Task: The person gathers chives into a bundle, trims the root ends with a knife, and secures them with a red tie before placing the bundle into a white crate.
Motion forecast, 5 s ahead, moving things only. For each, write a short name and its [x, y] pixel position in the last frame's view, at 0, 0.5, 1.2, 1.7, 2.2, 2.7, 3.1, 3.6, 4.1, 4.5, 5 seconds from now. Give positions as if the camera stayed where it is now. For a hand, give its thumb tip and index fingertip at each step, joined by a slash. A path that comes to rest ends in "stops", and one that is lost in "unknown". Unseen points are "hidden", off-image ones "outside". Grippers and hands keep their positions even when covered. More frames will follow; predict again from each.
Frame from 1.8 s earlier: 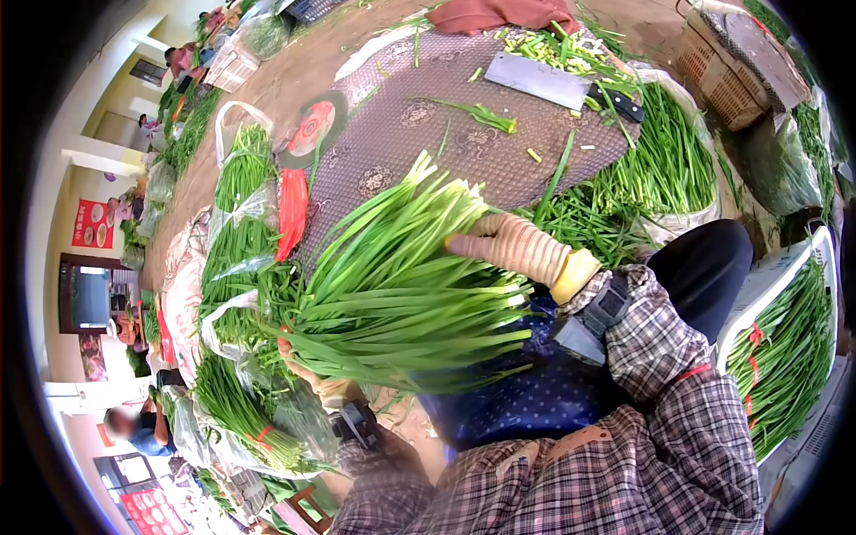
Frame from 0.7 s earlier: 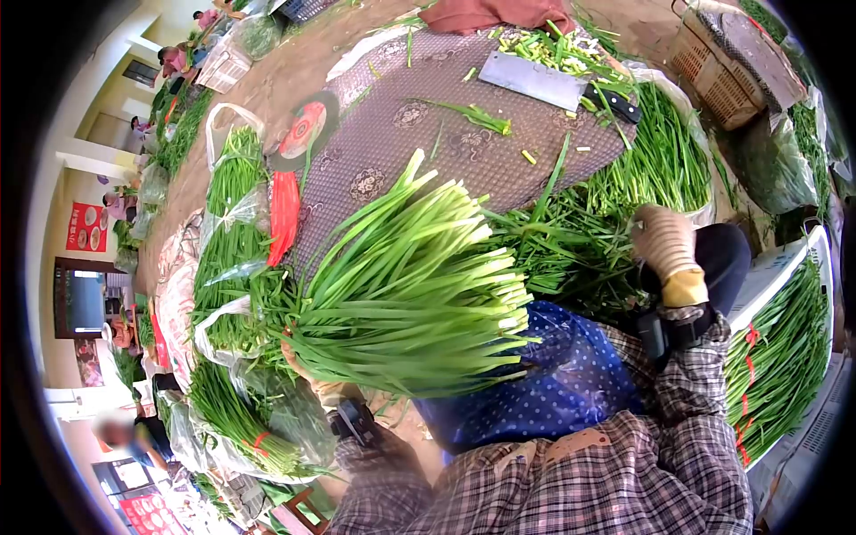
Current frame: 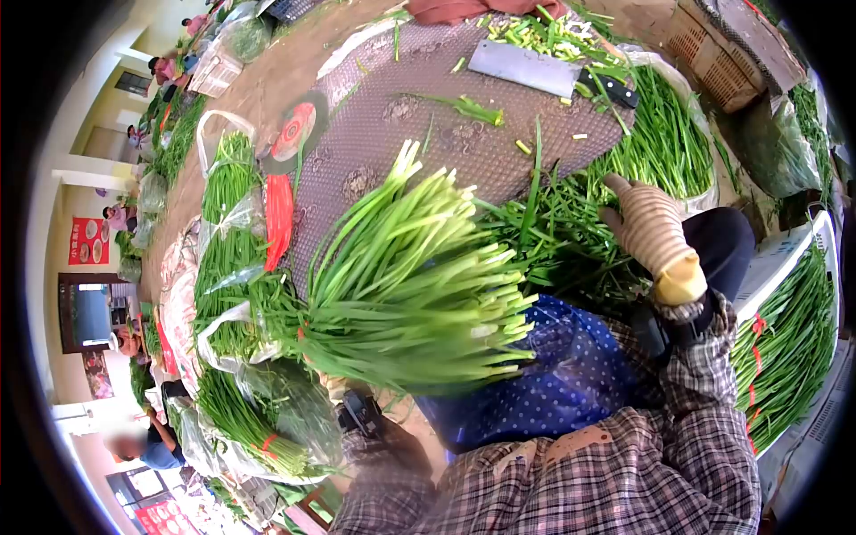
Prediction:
left hand: [293, 334]/[302, 312] [297, 332]/[305, 311] [310, 328]/[315, 310] [334, 328]/[333, 315] [360, 322]/[342, 313] [370, 327]/[345, 316] [376, 333]/[348, 321] [375, 344]/[345, 329] [379, 353]/[348, 335] [366, 361]/[349, 339] [362, 361]/[342, 343]
right hand: [606, 206]/[614, 183] [498, 226]/[488, 212] [498, 198]/[478, 202] [544, 161]/[535, 158] [523, 271]/[515, 252] [490, 257]/[499, 249] [610, 168]/[597, 167] [589, 181]/[577, 181] [571, 233]/[571, 186] [618, 205]/[608, 198] [522, 243]/[518, 225]

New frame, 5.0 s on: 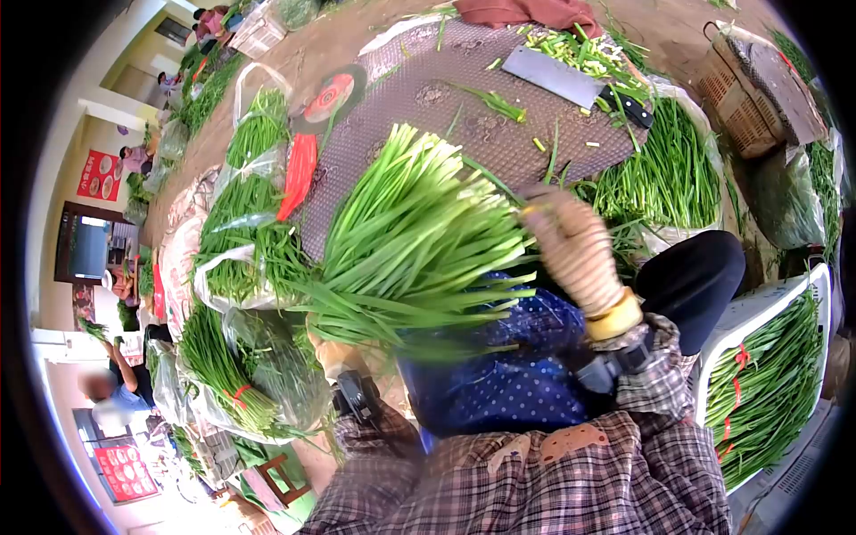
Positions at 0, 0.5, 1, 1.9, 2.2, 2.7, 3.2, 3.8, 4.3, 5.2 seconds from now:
left hand: [352, 323]/[336, 303] [342, 309]/[328, 295] [334, 304]/[318, 292] [294, 309]/[303, 288] [341, 306]/[326, 289] [282, 281]/[302, 267] [341, 315]/[329, 299] [352, 310]/[334, 300] [352, 317]/[333, 300] [355, 320]/[340, 308]
right hand: [525, 220]/[523, 204] [506, 201]/[517, 194] [474, 209]/[484, 201] [572, 182]/[583, 185] [507, 256]/[513, 228] [556, 189]/[569, 194] [486, 266]/[486, 247] [542, 211]/[534, 192] [589, 193]/[594, 190] [602, 210]/[606, 202]

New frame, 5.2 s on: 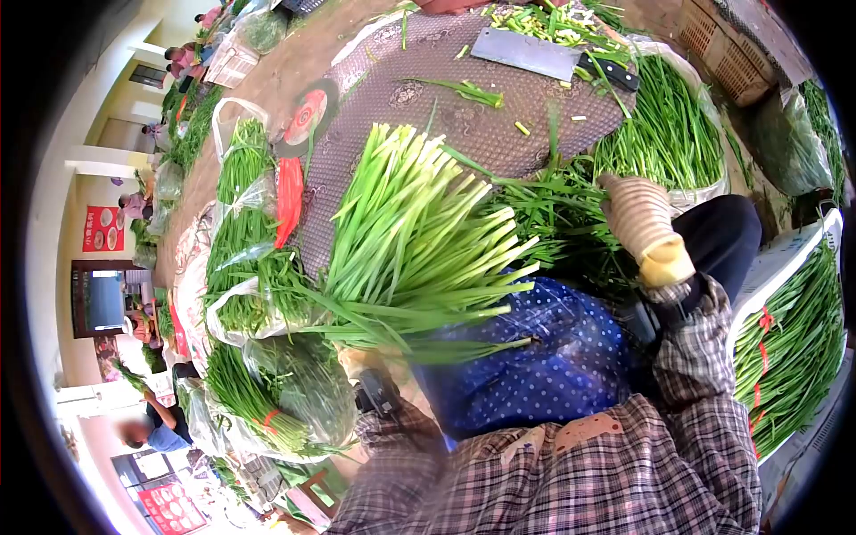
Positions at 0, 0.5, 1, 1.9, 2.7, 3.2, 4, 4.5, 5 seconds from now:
large bunch of green chives: [401, 250] [391, 257] [403, 258] [395, 256] [400, 255] [369, 250] [273, 105] [334, 62] [354, 46]
left hand: [369, 333]/[353, 323] [369, 331]/[355, 321] [364, 338]/[345, 333] [373, 333]/[358, 318] [353, 333]/[333, 316] [245, 296]/[257, 276] unknown
right hand: [599, 187]/[602, 178] [457, 233]/[462, 221] [565, 173]/[572, 171] [444, 207]/[451, 200] [577, 248]/[569, 215] [498, 250]/[500, 242] [538, 216]/[524, 206] [483, 215]/[485, 200] [449, 160]/[452, 113]

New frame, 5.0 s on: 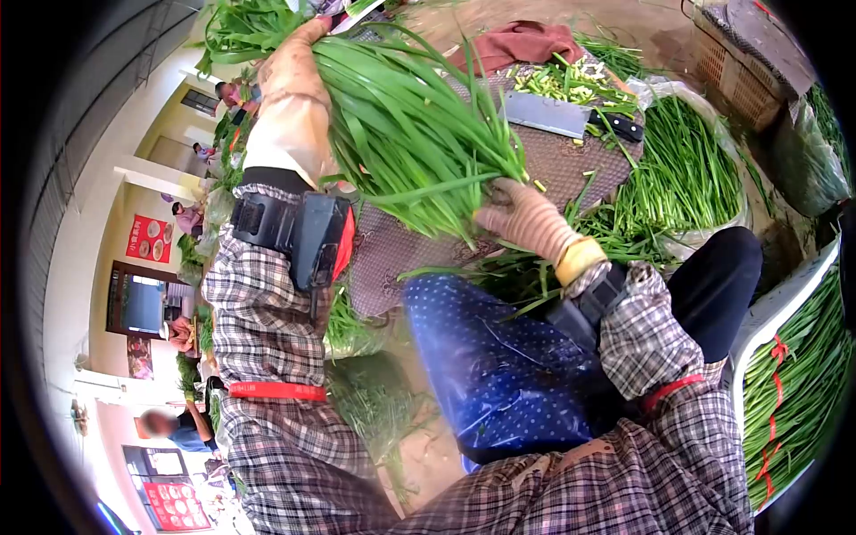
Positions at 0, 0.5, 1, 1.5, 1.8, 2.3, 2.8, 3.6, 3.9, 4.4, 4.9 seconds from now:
large bunch of green chives: [395, 120] [391, 139] [395, 145] [391, 137] [391, 146] [364, 141] [349, 140] [338, 145] [344, 149] [358, 169] [364, 168]
left hand: [310, 26]/[312, 34] [290, 52]/[301, 51] [295, 52]/[304, 61] [284, 57]/[296, 58] [284, 64]/[291, 61] [246, 97]/[249, 76] [211, 79]/[228, 75] [184, 100]/[188, 89] [187, 101]/[193, 96] [197, 105]/[210, 103] [201, 113]/[215, 107]
right hand: [471, 217]/[475, 177] [514, 187]/[505, 189] [528, 247]/[512, 235] [495, 215]/[503, 216] [515, 213]/[528, 216] [587, 292]/[593, 281] [521, 247]/[519, 220] [581, 247]/[587, 223] [510, 211]/[506, 193] [554, 207]/[537, 199] [567, 253]/[565, 231]

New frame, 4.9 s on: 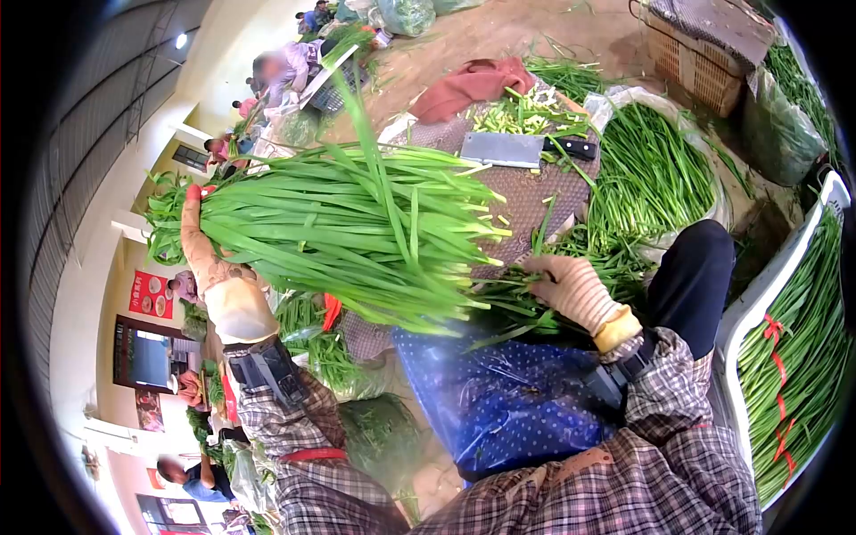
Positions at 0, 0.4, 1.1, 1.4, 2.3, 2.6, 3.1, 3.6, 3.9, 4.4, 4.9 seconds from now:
large bunch of green chives: [337, 227] [333, 227] [336, 239] [340, 242] [318, 268] [320, 258] [322, 266] [314, 243] [329, 161] [392, 263] [344, 205]
left hand: [193, 189]/[204, 184] [198, 190]/[207, 188] [202, 196]/[213, 202] [200, 203]/[209, 207] [153, 252]/[164, 252] [152, 251]/[163, 245] [157, 241]/[170, 238] [187, 177]/[195, 179] [248, 122]/[259, 121] [260, 130]/[277, 127] [227, 127]/[240, 131]
right hand: [530, 280]/[526, 260] [482, 245]/[478, 227] [519, 266]/[502, 243] [474, 311]/[471, 291] [495, 270]/[491, 256] [450, 255]/[440, 222] [467, 250]/[461, 229] [569, 300]/[563, 268] [572, 315]/[570, 292] [538, 139]/[515, 127] [516, 269]/[510, 287]

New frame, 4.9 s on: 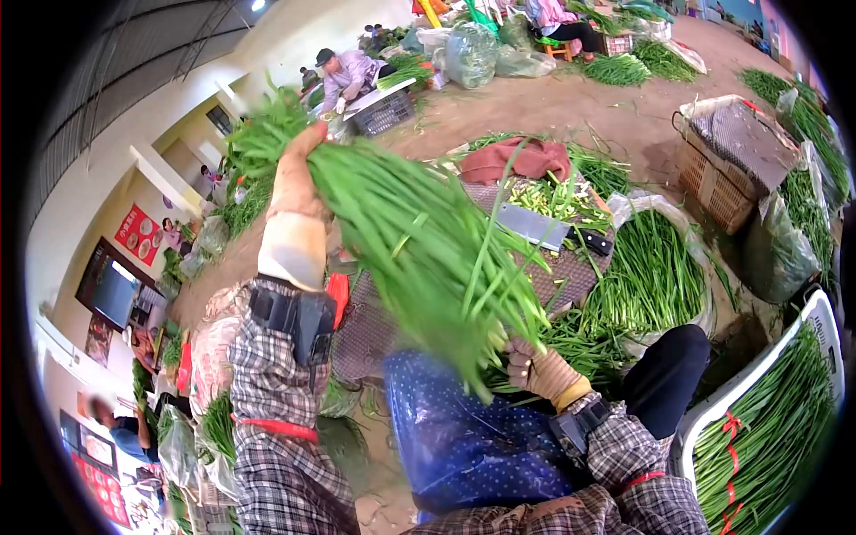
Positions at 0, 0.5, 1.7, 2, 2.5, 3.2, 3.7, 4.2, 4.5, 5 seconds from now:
large bunch of green chives: [401, 234] [386, 189] [420, 336] [431, 365] [441, 362] [467, 373] [402, 371] [404, 382] [396, 388] [390, 389]
left hand: [322, 119]/[330, 128] [329, 96]/[333, 97] [300, 364]/[319, 351] [350, 453]/[354, 425] [399, 316]/[395, 301] [482, 370]/[475, 331] [387, 382]/[437, 366] [396, 394]/[422, 379] [378, 402]/[425, 380] [370, 401]/[413, 375]
right hand: [521, 334]/[510, 348] [523, 355]/[516, 343] [539, 305]/[495, 300] [508, 315]/[489, 312] [503, 317]/[484, 315] [481, 317]/[477, 305] [403, 324]/[412, 304] [365, 306]/[386, 279] [337, 306]/[325, 294] [413, 268]/[411, 266]

